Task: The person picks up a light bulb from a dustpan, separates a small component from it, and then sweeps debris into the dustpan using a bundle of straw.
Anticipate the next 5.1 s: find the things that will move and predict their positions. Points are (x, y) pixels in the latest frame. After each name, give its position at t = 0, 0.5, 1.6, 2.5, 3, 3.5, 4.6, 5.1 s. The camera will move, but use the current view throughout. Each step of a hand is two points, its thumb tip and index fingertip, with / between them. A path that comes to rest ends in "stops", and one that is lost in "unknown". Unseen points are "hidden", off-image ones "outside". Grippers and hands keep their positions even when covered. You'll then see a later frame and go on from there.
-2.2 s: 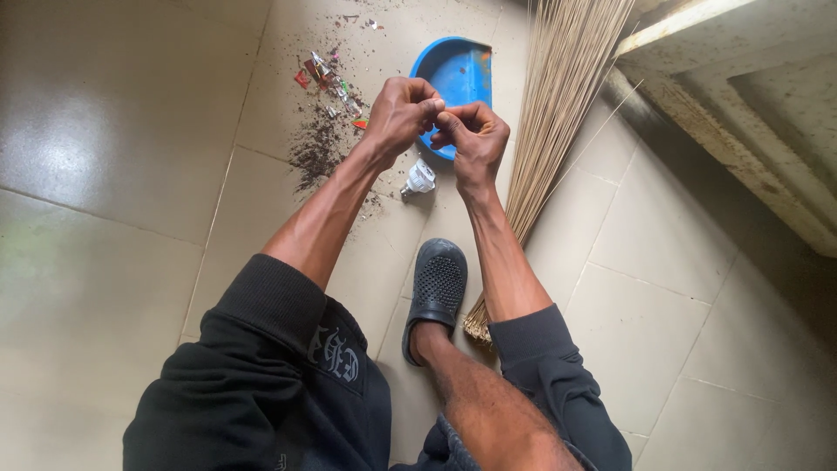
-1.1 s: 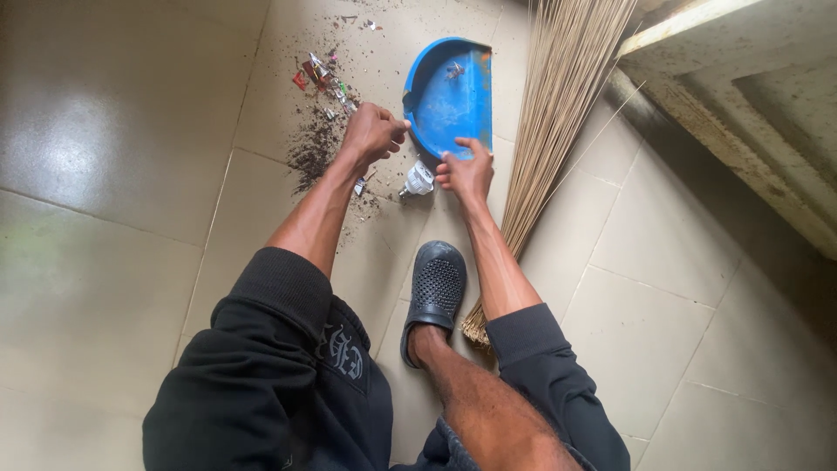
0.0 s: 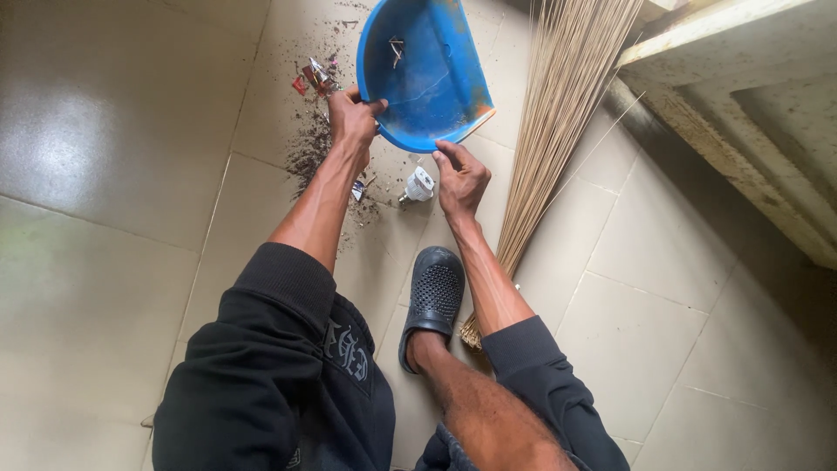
blue plastic dustpan: (422, 72) (418, 68) (365, 78) (209, 116) (230, 147) (370, 139) (490, 146) (489, 146)
white light bulb: (418, 187) (418, 187) (367, 117) (218, 158) (229, 182) (343, 161) (451, 161) (444, 162)
straw broom: (547, 136) (547, 136) (547, 136) (547, 136) (547, 136) (547, 136) (539, 174) (556, 182)
small wired bulb component: (396, 51) (387, 55) (341, 72) (185, 111) (210, 135) (353, 116) (468, 126) (464, 125)
left hand: (383, 103)/(384, 91) (384, 101)/(377, 83) (337, 115)/(330, 102) (191, 151)/(194, 141) (201, 173)/(194, 160) (326, 146)/(332, 130) (437, 146)/(437, 132) (436, 147)/(440, 135)
right hand: (437, 152)/(439, 140) (450, 150)/(473, 120) (395, 122)/(408, 98) (358, 128)/(362, 129) (373, 147)/(372, 127) (454, 150)/(458, 130) (509, 143)/(583, 126) (543, 156)/(555, 134)

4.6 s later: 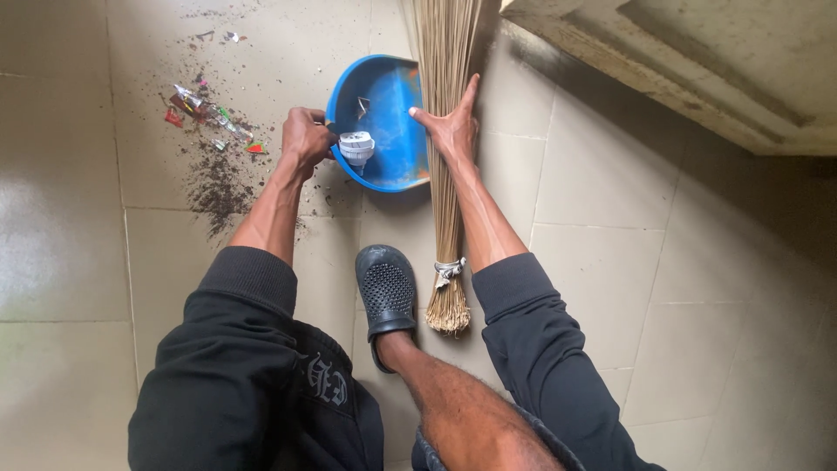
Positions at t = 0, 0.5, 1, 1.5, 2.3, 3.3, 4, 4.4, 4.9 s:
blue plastic dustpan: (381, 123) (379, 125) (362, 123) (360, 122) (334, 101) (317, 107) (321, 102) (315, 95) (280, 86)
white light bulb: (357, 149) (350, 152) (335, 152) (334, 152) (312, 140) (297, 147) (302, 143) (295, 137) (266, 129)
straw broom: (446, 137) (457, 140) (459, 141) (454, 169) (439, 188) (465, 212) (459, 213) (458, 206) (407, 199)
small wired bulb component: (362, 109) (358, 109) (342, 106) (339, 107) (307, 93) (287, 100) (293, 96) (285, 89) (248, 80)
left hand: (339, 137)/(336, 123) (337, 138)/(340, 126) (321, 139)/(324, 123) (315, 141)/(318, 124) (293, 130)/(296, 118) (272, 138)/(278, 126) (274, 137)/(280, 115) (273, 129)/(276, 113) (239, 123)/(241, 109)
right hand: (415, 114)/(483, 77) (446, 118)/(453, 93) (442, 120)/(451, 109) (437, 154)/(449, 146) (429, 180)/(446, 164) (459, 191)/(468, 186) (455, 191)/(466, 178) (446, 191)/(467, 169) (402, 193)/(415, 175)

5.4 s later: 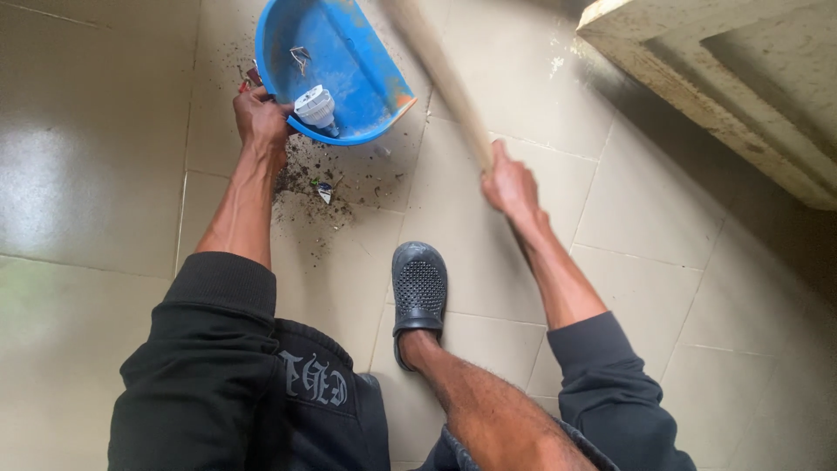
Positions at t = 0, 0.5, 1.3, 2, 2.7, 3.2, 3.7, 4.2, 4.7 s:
blue plastic dustpan: (331, 67) (317, 60) (292, 54) (260, 47) (265, 54) (278, 71) (296, 83) (299, 98) (365, 128)
white light bulb: (315, 109) (302, 102) (286, 100) (257, 93) (257, 92) (266, 104) (281, 110) (283, 126) (336, 155)
straw broom: (490, 170) (530, 133) (472, 36) (457, 99) (447, 167) (477, 234) (514, 245) (527, 256) (502, 250)
small wired bulb component: (299, 59) (284, 51) (259, 53) (226, 46) (229, 42) (244, 52) (264, 56) (267, 73) (342, 108)
left hand: (286, 103)/(288, 85) (277, 93)/(274, 76) (258, 100)/(249, 90) (236, 88)/(234, 76) (236, 84)/(233, 75) (245, 92)/(244, 84) (257, 101)/(256, 89) (258, 113)/(257, 98) (318, 145)/(327, 128)
right hand: (488, 172)/(497, 151) (533, 151)/(538, 129) (485, 54)/(483, 30) (471, 110)/(467, 92) (449, 178)/(457, 164) (469, 246)/(486, 222) (501, 258)/(518, 242) (512, 273)/(530, 260) (491, 259)/(499, 247)

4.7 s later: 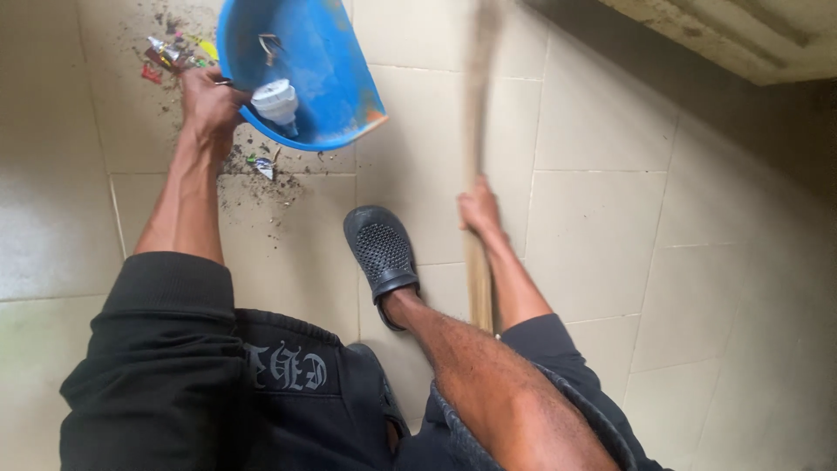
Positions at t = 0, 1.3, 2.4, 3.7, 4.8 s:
blue plastic dustpan: (299, 68) (410, 79) (227, 47) (205, 202) (180, 199)
white light bulb: (276, 103) (374, 105) (220, 91) (222, 250) (205, 244)
straw broom: (473, 183) (461, 191) (447, 153) (429, 179) (477, 197)
small wired bulb component: (269, 48) (387, 60) (184, 31) (174, 218) (147, 217)
left hand: (253, 94)/(259, 74) (358, 90)/(368, 82) (203, 81)/(197, 70) (204, 253)/(196, 243) (189, 252)/(176, 239)
right hand: (464, 194)/(470, 181) (462, 181)/(481, 166) (447, 166)/(453, 147) (427, 186)/(425, 172) (484, 205)/(475, 190)

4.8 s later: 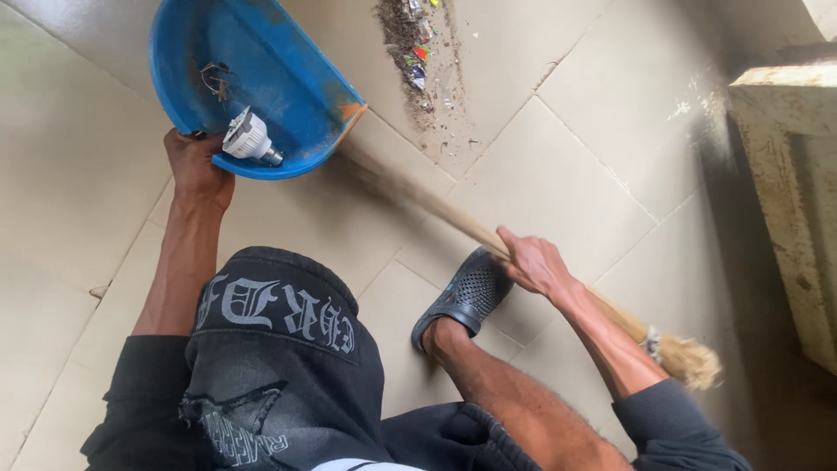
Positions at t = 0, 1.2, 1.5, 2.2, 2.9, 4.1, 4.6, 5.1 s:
blue plastic dustpan: (254, 84) (260, 76) (264, 73) (303, 62) (286, 77) (314, 79) (320, 64) (337, 49)
white light bulb: (249, 137) (256, 135) (260, 129) (286, 117) (269, 129) (296, 124) (316, 105) (343, 92)
straw broom: (504, 249) (503, 196) (438, 213) (453, 198) (452, 162) (498, 174) (517, 149) (452, 194)
small wired bulb component: (214, 80) (225, 75) (228, 71) (267, 59) (250, 76) (282, 75) (288, 61) hidden
left hand: (230, 135)/(226, 116) (241, 126)/(231, 105) (243, 127)/(234, 102) (265, 113)/(262, 100) (253, 120)/(250, 108) (282, 114)/(277, 101) (287, 103)/(280, 86) (301, 86)/(294, 77)
right hand: (505, 259)/(506, 242) (496, 211)/(504, 202) (420, 214)/(431, 214) (440, 201)/(444, 200) (439, 144)/(437, 162) (480, 157)/(483, 163) (497, 126)/(514, 134) (437, 199)/(457, 202)

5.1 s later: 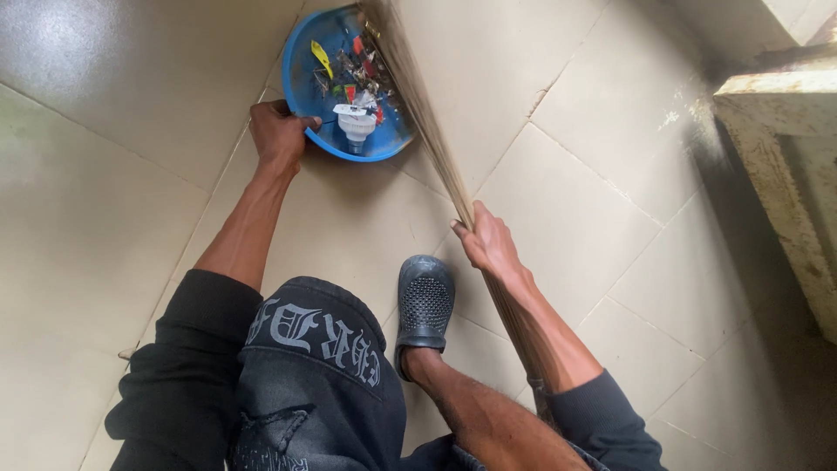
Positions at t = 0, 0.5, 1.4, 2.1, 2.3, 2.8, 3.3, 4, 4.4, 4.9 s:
blue plastic dustpan: (348, 85) (350, 88) (348, 85) (351, 94) (353, 96) (350, 93) (308, 77) (288, 74) (267, 74) (267, 76)
white light bulb: (356, 124) (357, 127) (348, 124) (311, 116) (312, 112) (310, 107) (271, 93) (247, 84) (231, 80) (230, 80)
straw broom: (467, 216) (461, 220) (488, 221) (495, 218) (495, 218) (495, 219) (498, 212) (487, 203) (476, 213) (474, 291)
left hand: (315, 122)/(309, 114) (318, 124)/(310, 119) (317, 128)/(312, 116) (312, 139)/(316, 128) (315, 140)/(319, 127) (320, 136)/(319, 116) (288, 122)/(279, 96) (264, 117)/(254, 90) (252, 111)/(243, 84) (250, 111)/(241, 87)
right hand: (453, 222)/(472, 223) (447, 226)/(466, 229) (471, 224)/(480, 232) (478, 219)/(487, 230) (478, 220)/(488, 229) (477, 221)/(488, 231) (480, 219)/(498, 222) (476, 220)/(489, 203) (460, 224)/(471, 212) (407, 297)/(434, 287)

